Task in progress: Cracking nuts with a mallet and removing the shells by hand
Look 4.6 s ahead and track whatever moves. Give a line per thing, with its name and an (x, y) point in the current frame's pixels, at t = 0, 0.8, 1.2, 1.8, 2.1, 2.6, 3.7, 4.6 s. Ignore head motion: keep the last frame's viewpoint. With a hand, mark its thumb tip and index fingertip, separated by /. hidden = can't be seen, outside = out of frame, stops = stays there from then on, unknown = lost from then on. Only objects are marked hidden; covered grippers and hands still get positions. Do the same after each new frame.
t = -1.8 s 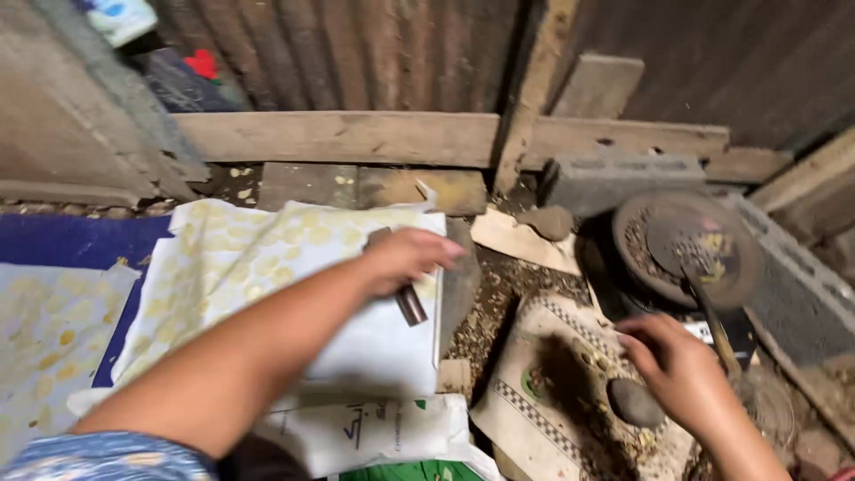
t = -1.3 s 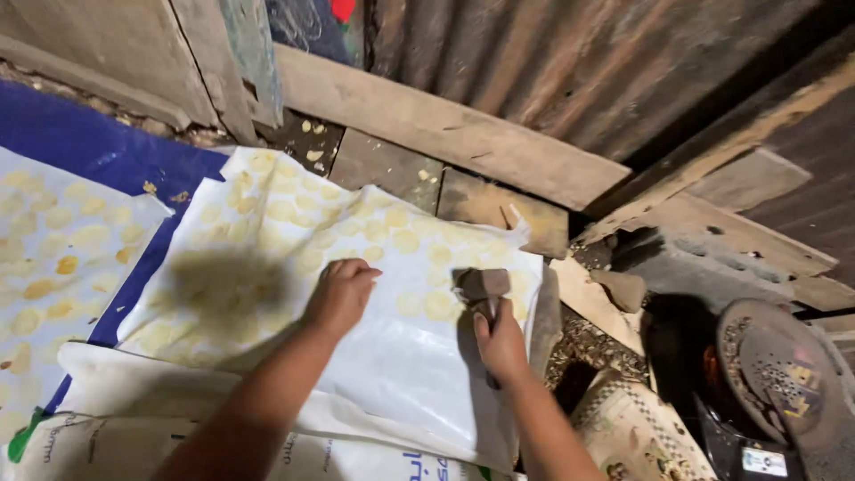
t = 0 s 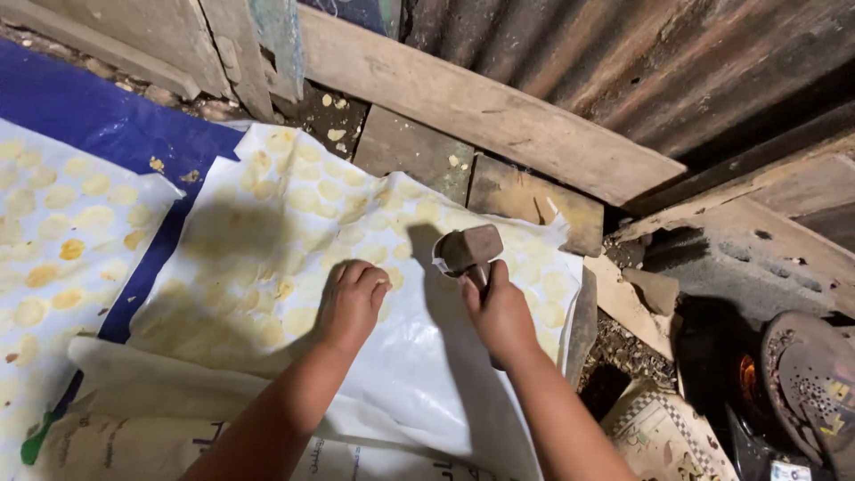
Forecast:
wooden-handled mallet: (476, 267) (460, 285) (469, 290) (504, 221) (436, 266) (443, 247) (449, 242) (497, 272)
left hand: (392, 284)/(387, 274) (386, 284)/(385, 269) (372, 281)/(379, 271) (407, 262)/(410, 235) (353, 273)/(351, 250) (331, 285)/(336, 271) (371, 278)/(370, 267) (393, 305)/(395, 284)
right hand: (463, 283)/(486, 279) (454, 297)/(474, 297) (464, 301)/(485, 295) (473, 250)/(502, 259) (430, 286)/(454, 280) (431, 271)/(454, 270) (439, 264)/(463, 263) (468, 303)/(473, 309)

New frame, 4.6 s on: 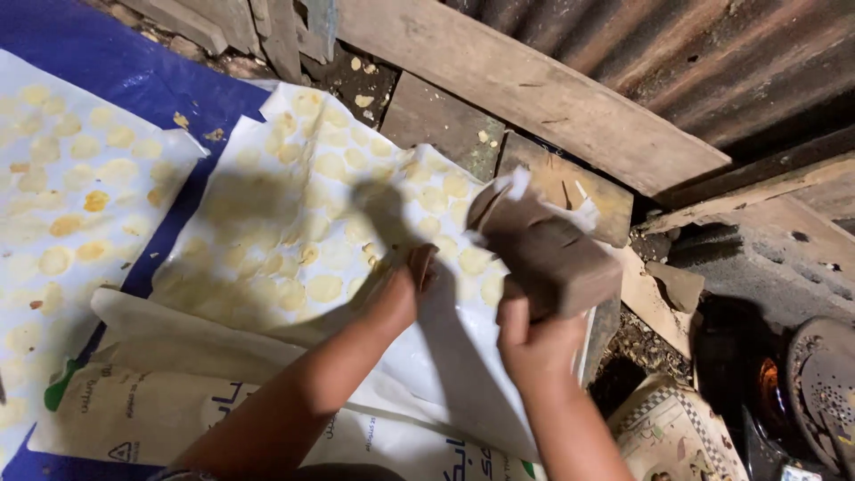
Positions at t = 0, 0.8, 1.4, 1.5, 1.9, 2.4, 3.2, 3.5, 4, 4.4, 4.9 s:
wooden-handled mallet: (545, 261) (540, 262) (462, 294) (463, 285) (510, 354) (513, 335) (531, 277) (511, 287) (489, 285) (542, 274) (486, 281)
left hand: (420, 285)/(424, 264) (418, 274)/(424, 231) (405, 271)/(397, 233) (405, 272)/(396, 235) (388, 242)/(392, 226) (435, 282)/(443, 270) (425, 266)/(434, 256) (421, 264)/(426, 257) (369, 255)/(365, 248) (443, 288)/(437, 280) (401, 266)/(393, 252)
right hand: (508, 289)/(511, 296) (507, 302)/(510, 293) (455, 310)/(488, 294) (453, 317)/(479, 305) (498, 378)/(520, 374) (505, 354)/(518, 350) (508, 300)/(521, 304) (488, 311)/(502, 308) (470, 316)/(497, 309) (515, 308)/(533, 318) (479, 315)/(500, 314)

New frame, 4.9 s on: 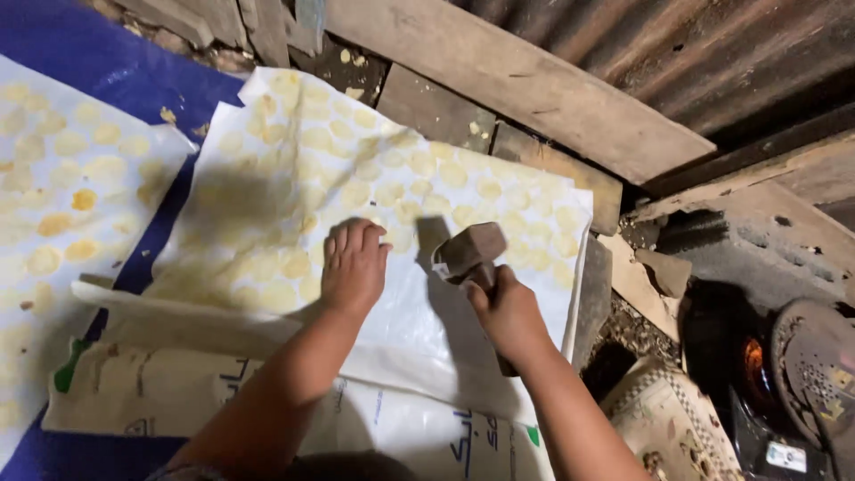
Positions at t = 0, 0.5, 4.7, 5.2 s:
wooden-handled mallet: (476, 265) (484, 255) (548, 344) (548, 344)
perforated metal skimmer with wooden handle: (820, 398) (820, 398) (845, 447) (814, 430)
right hand: (470, 297)/(491, 296) (471, 282)/(492, 282) outside outside

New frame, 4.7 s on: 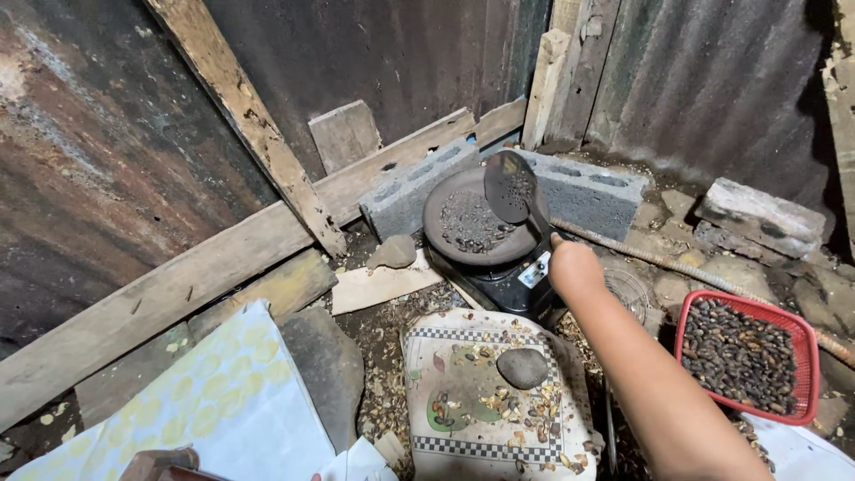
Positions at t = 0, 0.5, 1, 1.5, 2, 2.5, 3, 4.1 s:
round grey stone: (522, 367) (522, 367) (522, 367) (511, 376) (485, 357) (492, 378) (488, 389) (489, 400)
perforated metal skimmer with wooden handle: (532, 214) (488, 240) stops
right hand: (552, 253)/(553, 243) (484, 356)/(481, 363) (495, 419)/(502, 414) (504, 393)/(503, 363) (470, 366)/(476, 341) (479, 399)/(480, 367) (478, 413)/(475, 385) (478, 416)/(468, 387)

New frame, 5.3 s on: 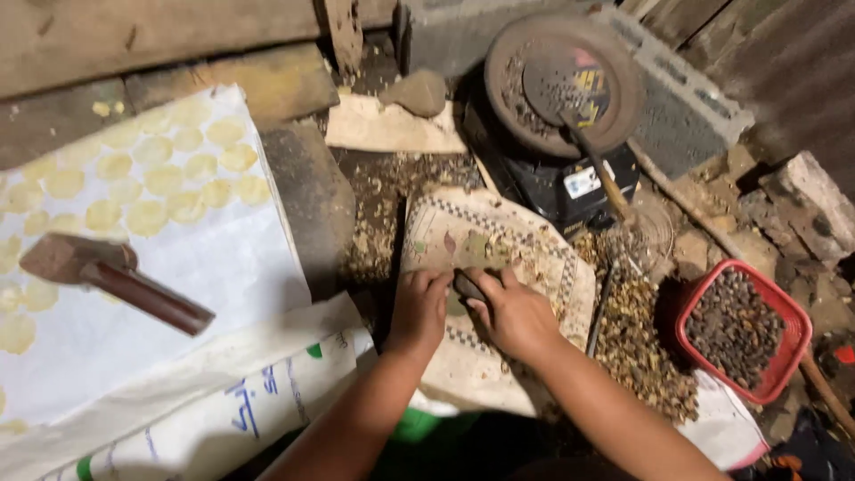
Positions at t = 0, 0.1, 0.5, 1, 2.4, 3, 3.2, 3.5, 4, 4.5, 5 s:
round grey stone: (470, 286) (483, 282) (478, 283) (486, 286) (459, 288) (458, 277) (458, 273) (461, 279) (507, 297) (554, 315) (554, 315)
left hand: (452, 298)/(451, 280) (451, 298)/(452, 284) (451, 296)/(451, 290) (457, 296)/(452, 283) (439, 292)/(441, 269) (454, 317)/(434, 276) (455, 316)/(434, 275) (450, 318)/(431, 278) (444, 279)/(440, 283) (450, 310)/(442, 323) (447, 337)/(443, 349)
right hand: (473, 304)/(471, 273) (481, 297)/(487, 266) (479, 299)/(481, 269) (483, 302)/(487, 268) (465, 309)/(464, 278) (462, 295)/(465, 265) (460, 289)/(465, 262) (460, 291)/(461, 261) (483, 271)/(491, 264) (483, 321)/(487, 302) (491, 320)/(489, 311)

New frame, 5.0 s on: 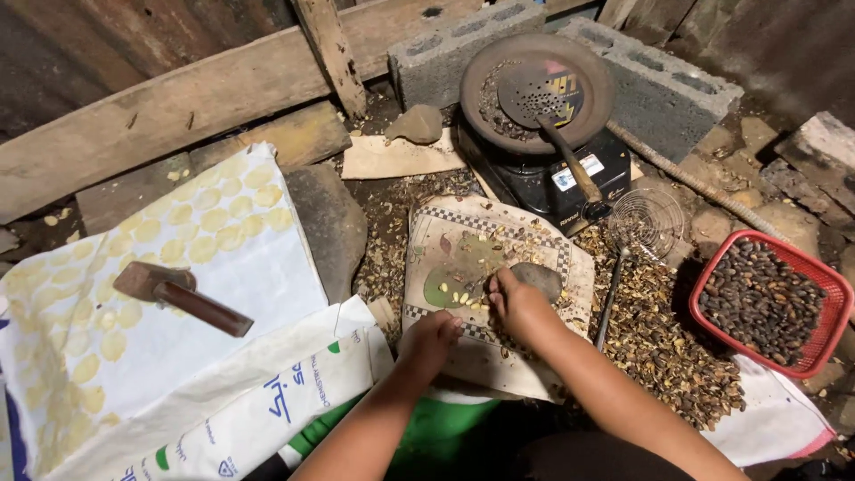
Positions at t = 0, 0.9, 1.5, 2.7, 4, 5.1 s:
left hand: (457, 323)/(457, 335) (469, 327)/(467, 320) (448, 324)/(449, 313) (451, 321)/(453, 317) (437, 317)/(436, 315) (459, 302)/(461, 300)
right hand: (495, 302)/(493, 295) (470, 316)/(494, 331) (472, 310)/(485, 321) (479, 313)/(473, 307) (467, 301)/(468, 300) (474, 304)/(472, 304)

